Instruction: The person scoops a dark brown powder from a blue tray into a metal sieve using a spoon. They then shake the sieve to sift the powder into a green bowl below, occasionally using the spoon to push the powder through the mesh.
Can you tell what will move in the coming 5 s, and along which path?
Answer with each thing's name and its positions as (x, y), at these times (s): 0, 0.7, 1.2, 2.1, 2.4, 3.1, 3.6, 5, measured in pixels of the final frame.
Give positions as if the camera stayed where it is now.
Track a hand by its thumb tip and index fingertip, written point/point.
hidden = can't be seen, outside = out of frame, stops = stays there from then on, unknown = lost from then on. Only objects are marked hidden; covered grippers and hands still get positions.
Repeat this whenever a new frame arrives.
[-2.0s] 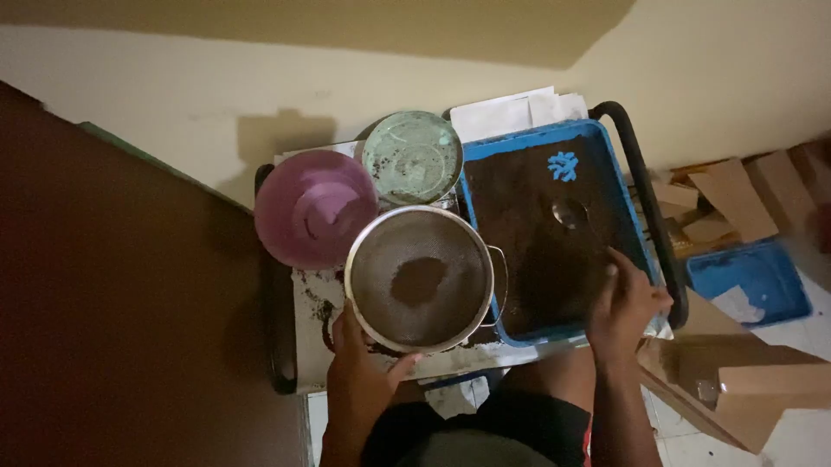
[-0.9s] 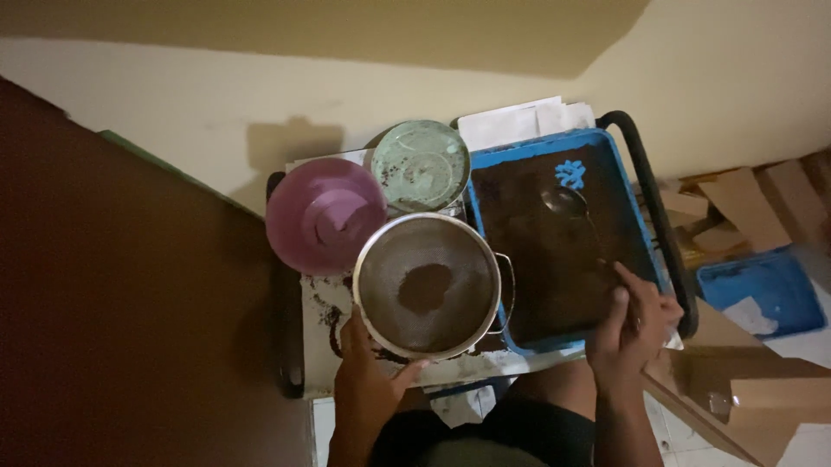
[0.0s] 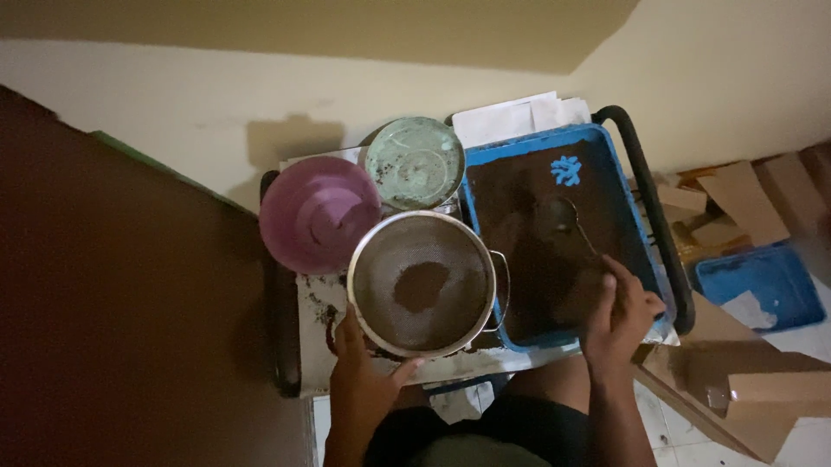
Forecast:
metal spoon: (582, 233) (594, 220) (579, 207) (589, 213) (583, 208) (580, 211) (579, 201) (584, 198)
left hand: (420, 365)/(348, 303) (420, 362)/(350, 304) (427, 366)/(356, 304) (429, 361)/(380, 300) (413, 357)/(386, 327) stops
right hand: (606, 280)/(604, 259) (612, 264)/(612, 245) (594, 240)/(597, 227) (614, 266)/(615, 244) (600, 238)/(602, 223) (606, 265)/(604, 243) (602, 267)/(601, 245) (609, 278)/(607, 253)

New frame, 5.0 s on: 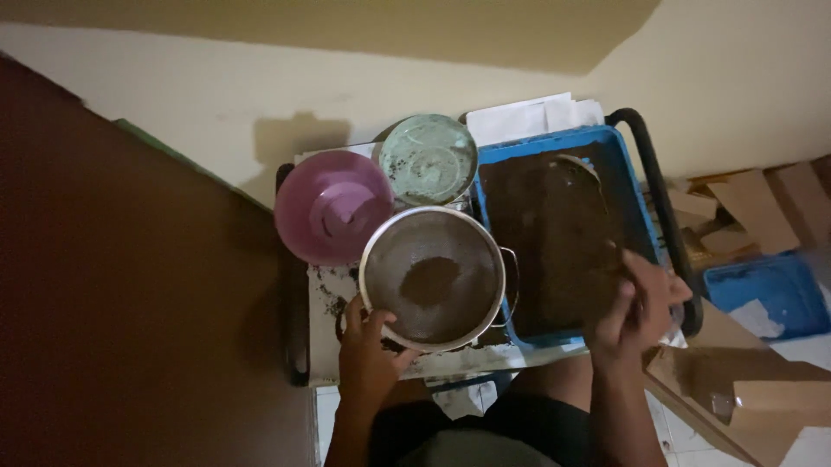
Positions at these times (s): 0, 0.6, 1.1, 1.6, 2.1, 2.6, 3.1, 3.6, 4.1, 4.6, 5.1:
metal spoon: (601, 198) (590, 197) (581, 213) (589, 188) (584, 193) (592, 208) (619, 185) (587, 205) (571, 226) (605, 221) (592, 232)
right hand: (624, 279)/(622, 254) (600, 225)/(602, 209) (615, 278)/(610, 258) (606, 234)/(605, 214) (599, 221)/(600, 208) (623, 264)/(616, 244) (637, 239)/(638, 221) (604, 241)/(606, 226) (607, 296)/(603, 277) (624, 264)/(626, 249) (607, 264)/(610, 249)

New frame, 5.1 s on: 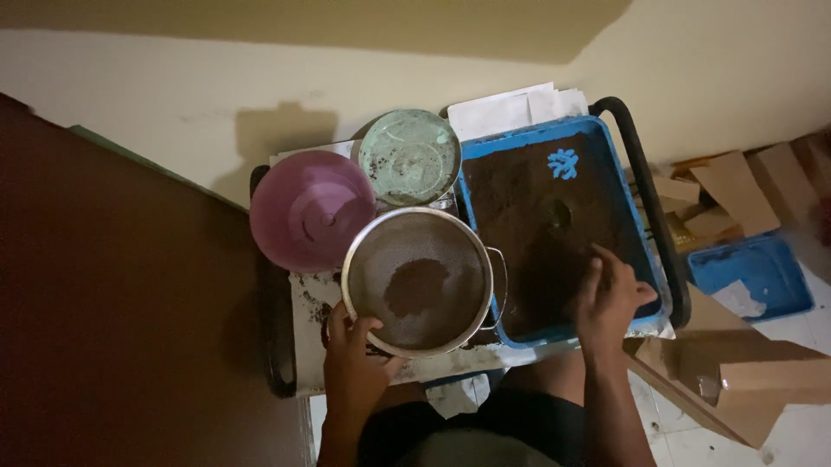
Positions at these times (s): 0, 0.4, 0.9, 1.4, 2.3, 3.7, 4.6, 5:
metal spoon: (576, 230) (567, 227) (593, 222) (575, 236) (578, 232) (578, 241) (580, 219) (572, 241)
right hand: (592, 263)/(595, 247) (609, 295)/(603, 273) (614, 268)/(615, 248) (597, 269)/(599, 254) (604, 279)/(600, 262) (598, 283)/(600, 263) (611, 298)/(606, 274) (586, 279)/(588, 260)

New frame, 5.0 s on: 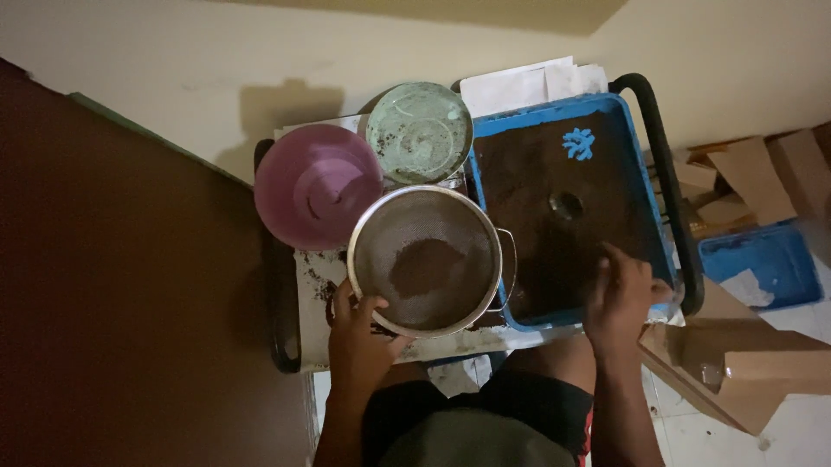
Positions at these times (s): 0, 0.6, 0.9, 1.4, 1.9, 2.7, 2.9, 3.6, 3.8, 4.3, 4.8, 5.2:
metal spoon: (587, 223) (583, 217) (580, 206) (586, 226) (580, 216) (440, 281) (447, 238) (429, 247) (430, 270) (481, 314) (457, 256) (475, 289)
left hand: (412, 336)/(382, 308) (411, 336)/(382, 307) (412, 338)/(382, 308) (412, 336)/(382, 308) (411, 336)/(383, 307) (411, 331)/(385, 304) (414, 328)/(383, 305) (419, 326)/(386, 303) (421, 324)/(389, 304) (423, 323)/(389, 305) (418, 314)/(386, 298) (415, 320)/(385, 302)
right hand: (599, 263)/(602, 243) (613, 274)/(608, 254) (618, 302)/(612, 279) (608, 265)/(607, 247) (611, 275)/(607, 253) (483, 322)/(470, 298) (481, 288)/(470, 280) (467, 289)/(449, 267) (475, 314)/(443, 289) (529, 369)/(498, 338) (506, 327)/(490, 303) (525, 347)/(511, 324)

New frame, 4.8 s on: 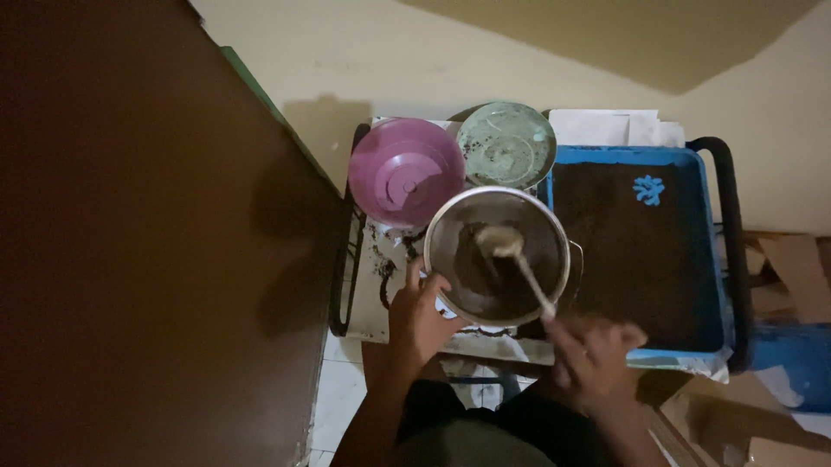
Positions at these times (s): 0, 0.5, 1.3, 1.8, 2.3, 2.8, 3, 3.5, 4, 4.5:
metal spoon: (523, 269) (528, 306) (499, 266) (502, 275) (535, 289) (497, 268) (504, 269) (522, 288) (516, 277) (511, 269)
right hand: (555, 348)/(549, 319) (567, 374)/(558, 348) (520, 324)/(515, 298) (524, 323)/(517, 301) (566, 339)/(564, 334) (527, 317)/(518, 299) (528, 317)/(519, 295) (554, 338)/(551, 327) (542, 323)/(536, 303) (538, 323)/(533, 296)

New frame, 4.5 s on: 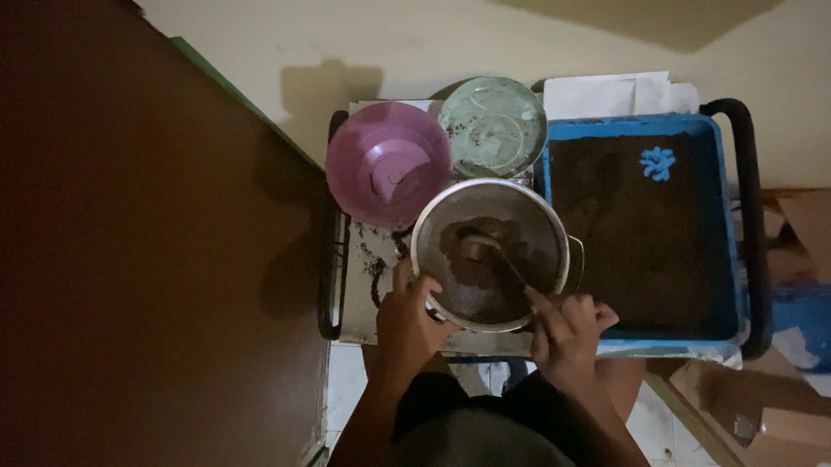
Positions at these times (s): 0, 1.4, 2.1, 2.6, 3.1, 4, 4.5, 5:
metal spoon: (505, 261) (525, 269) (507, 263) (533, 261) (512, 264) (516, 266) (508, 265) (532, 282)
right hand: (537, 316)/(529, 289) (551, 319)/(547, 295) (537, 308)/(531, 288) (564, 305)/(560, 285) (548, 305)/(541, 286) (551, 306)/(545, 288) (535, 313)/(528, 292) (570, 334)/(563, 316)

